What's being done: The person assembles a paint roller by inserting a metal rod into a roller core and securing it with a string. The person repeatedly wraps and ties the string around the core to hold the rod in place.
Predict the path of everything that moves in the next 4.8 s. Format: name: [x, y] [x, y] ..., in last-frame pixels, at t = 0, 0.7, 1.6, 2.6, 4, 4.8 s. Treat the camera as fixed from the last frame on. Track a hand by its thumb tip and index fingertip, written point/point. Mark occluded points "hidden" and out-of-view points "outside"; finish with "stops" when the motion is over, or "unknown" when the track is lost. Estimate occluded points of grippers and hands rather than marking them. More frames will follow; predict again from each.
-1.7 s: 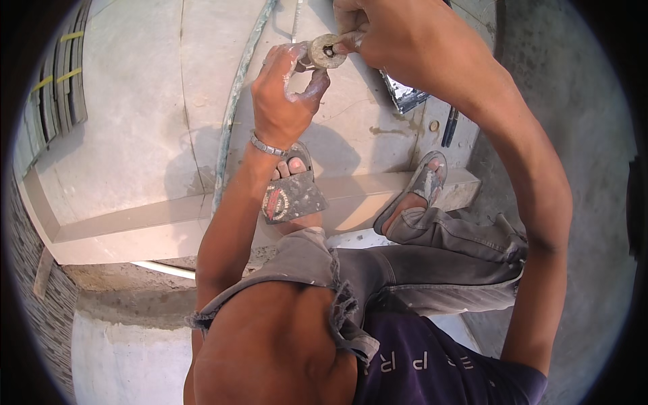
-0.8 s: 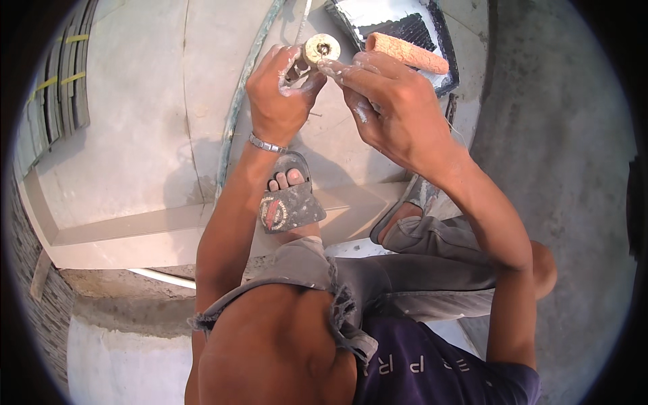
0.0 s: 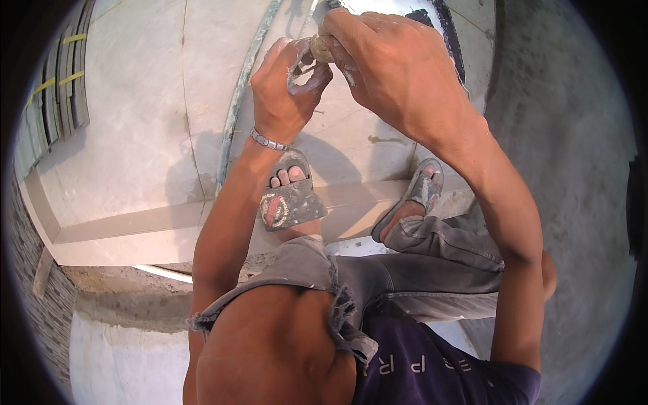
paint roller frame with white handle: [318, 49] [324, 51] [315, 56] [305, 43] [332, 66] [313, 73]
thin wire string: hidden hidden hidden hidden [362, 63] [331, 64]
left hand: [322, 70]/[312, 44] [319, 69]/[311, 43] [313, 74]/[305, 44] [314, 63]/[301, 41] [325, 80]/[322, 55] [314, 88]/[310, 62]
right hand: [345, 49]/[341, 44] [381, 58]/[357, 46] [357, 50]/[379, 59] [381, 28]/[373, 40] [392, 81]/[358, 68] [347, 107]/[331, 76]

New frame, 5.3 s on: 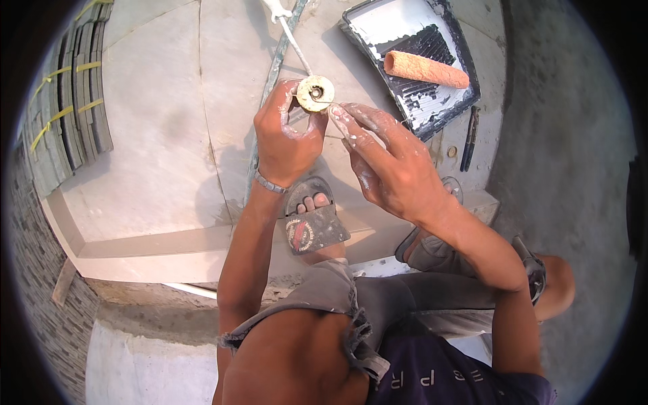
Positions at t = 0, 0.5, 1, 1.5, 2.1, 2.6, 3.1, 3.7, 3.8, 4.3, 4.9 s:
paint roller frame with white handle: [309, 93] [293, 82] [291, 78] [303, 108] [324, 114] [326, 114] [328, 116] [331, 115] [331, 113] [317, 113] [310, 103]
thin wire string: [330, 102] [286, 98] [319, 122] [350, 146] [338, 149] [343, 161] [346, 171] [352, 171] [353, 170] [348, 160] [342, 148]
small metal nail: [334, 138] [334, 138] [334, 138] [336, 130] [343, 108] [339, 116] [344, 117] [348, 117] [349, 114] [333, 111] [328, 103]
left hand: [321, 110]/[310, 85] [286, 83]/[283, 77] [267, 67]/[267, 52] [311, 129]/[299, 103] [328, 137]/[318, 102] [332, 129]/[321, 104] [332, 128]/[323, 111] [335, 130]/[326, 114] [336, 128]/[326, 114] [323, 121]/[315, 117] [313, 113]/[309, 109]
right hand: [361, 155]/[338, 114] [339, 168]/[341, 145] [476, 129]/[478, 121] [336, 143]/[328, 132] [367, 111]/[371, 106] [372, 123]/[365, 111] [375, 126]/[368, 113] [377, 125]/[375, 115] [377, 127]/[377, 118] [371, 113]/[365, 107] [353, 107]/[358, 102]

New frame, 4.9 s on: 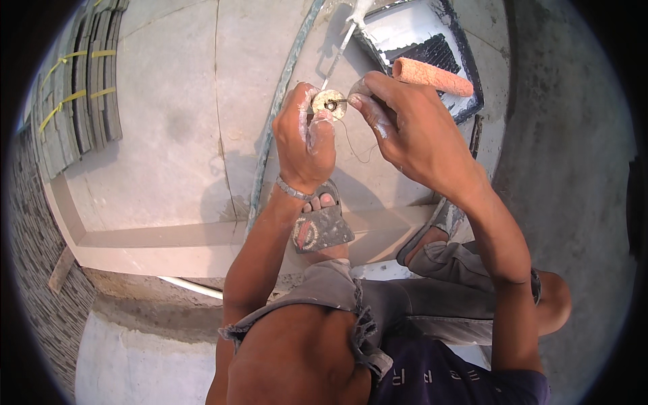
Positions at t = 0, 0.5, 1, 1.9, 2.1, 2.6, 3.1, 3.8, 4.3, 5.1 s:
paint roller frame with white handle: [323, 102] [329, 111] [335, 121] [341, 113] [341, 114] [337, 113] [337, 109] [348, 111] [337, 100] [327, 98]
thin wire string: [351, 147] [363, 149] [366, 158] [377, 147] [376, 143] [364, 130] [354, 119] [354, 115] [355, 111] [377, 124]
small metal nail: [342, 100] [345, 110] [351, 119] [360, 113] [359, 116] [362, 116] [364, 116] [367, 118] [366, 110] hidden
left hand: [326, 111]/[321, 108] [332, 120]/[324, 115] [340, 136]/[332, 125] [344, 130]/[338, 114] [345, 131]/[339, 115] [346, 137]/[344, 104] [334, 126]/[334, 98] [344, 131]/[340, 104] [341, 117]/[332, 92] [333, 115]/[321, 93]
right hand: [364, 106]/[369, 102] [366, 112]/[368, 105] [378, 129]/[371, 116] [397, 118]/[383, 105] [394, 123]/[381, 110] [374, 130]/[361, 113] [389, 130]/[384, 117] [384, 143]/[384, 127] [391, 129]/[384, 113] [358, 191]/[358, 166]

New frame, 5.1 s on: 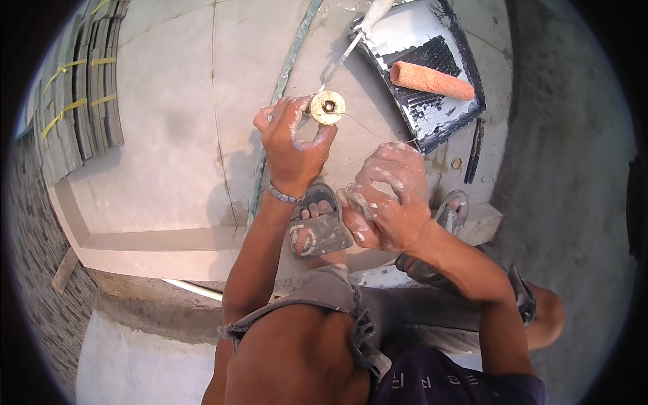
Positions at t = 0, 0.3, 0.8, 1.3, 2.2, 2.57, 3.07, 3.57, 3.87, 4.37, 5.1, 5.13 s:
paint roller frame with white handle: [321, 105] [332, 103] [333, 113] [292, 127] [265, 244] [296, 140] [306, 139] [314, 112] [316, 131] [317, 131] [321, 134] [321, 136]
thin wire string: [373, 132] [350, 109] [348, 122] [316, 118] [307, 228] [317, 144] [324, 153] [334, 117] [338, 133] [332, 134] [328, 142] [328, 145]
left hand: [328, 123]/[315, 101] [337, 122]/[325, 99] [337, 128]/[322, 105] [297, 149]/[280, 123] [271, 244]/[250, 221] [293, 151]/[287, 124] [307, 143]/[296, 121] [323, 123]/[309, 103] [313, 146]/[306, 121] [308, 147]/[305, 121] [308, 150]/[300, 125] [308, 151]/[300, 126]
right hand: [350, 201]/[348, 179] [362, 140]/[355, 110] [378, 158]/[361, 128] [325, 126]/[354, 126] [313, 240]/[299, 206] [324, 161]/[361, 149] [325, 158]/[348, 177] [341, 126]/[361, 124] [352, 140]/[369, 131] [370, 122]/[371, 119] [341, 140]/[372, 141] [342, 143]/[370, 142]

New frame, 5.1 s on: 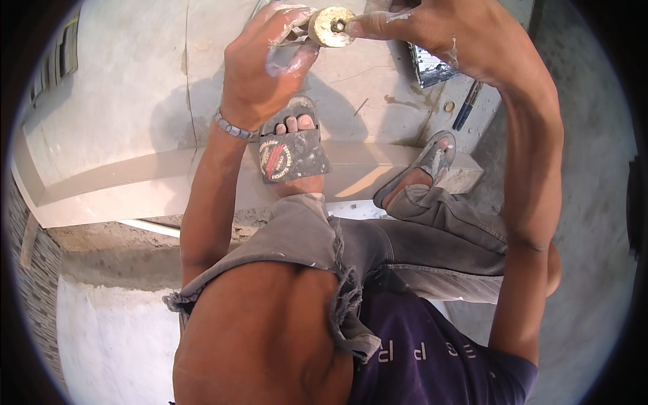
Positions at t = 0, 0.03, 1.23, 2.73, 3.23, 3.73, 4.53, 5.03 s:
paint roller frame with white handle: [322, 28] [322, 31] outside [340, 0] [331, 1] outside [336, 5] outside
thin wire string: [347, 22] [348, 24] outside hidden hidden hidden [383, 11] outside
left hand: [301, 46]/[299, 13] [301, 47]/[299, 14] [331, 12]/outside [329, 17]/outside [318, 24]/outside outside [323, 7]/outside outside
right hand: [368, 22]/[405, 34] [369, 23]/[405, 34] outside [391, 25]/[382, 8] [373, 2]/[391, 5] outside [410, 13]/[418, 23] outside

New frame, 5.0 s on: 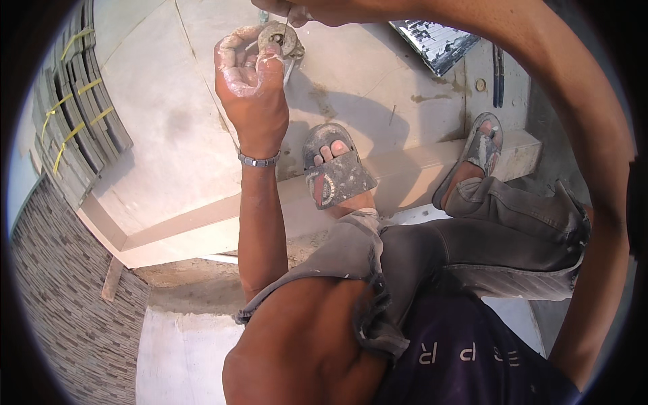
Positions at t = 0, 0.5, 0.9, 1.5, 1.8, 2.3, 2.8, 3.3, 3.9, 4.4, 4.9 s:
paint roller frame with white handle: [275, 38] [269, 50] [266, 49] [283, 53] [289, 51] [291, 51] [313, 60] [312, 42] [309, 46] [276, 49] [286, 85]
thin wire string: [287, 23] [263, 37] [265, 45] [291, 44] [289, 39] [295, 38] [319, 43] [314, 45] [343, 40] [303, 37] [311, 65]
left hand: [276, 47]/[258, 25] [273, 61]/[244, 49] [291, 64]/[256, 49] [309, 75]/[294, 55] [308, 74]/[296, 52] [308, 71]/[294, 52] [308, 77]/[292, 44] [313, 57]/[291, 30] [311, 61]/[288, 35] [295, 63]/[270, 42] [290, 95]/[268, 69]
right hand: outside [302, 6]/[306, 17] [289, 44]/[285, 33] [316, 29]/[334, 17] [307, 12]/[309, 14] [295, 33]/[301, 19] [329, 47]/[344, 39] [345, 83]/[327, 59] [372, 31]/[362, 21] [318, 24]/[329, 15] [329, 45]/[328, 32]

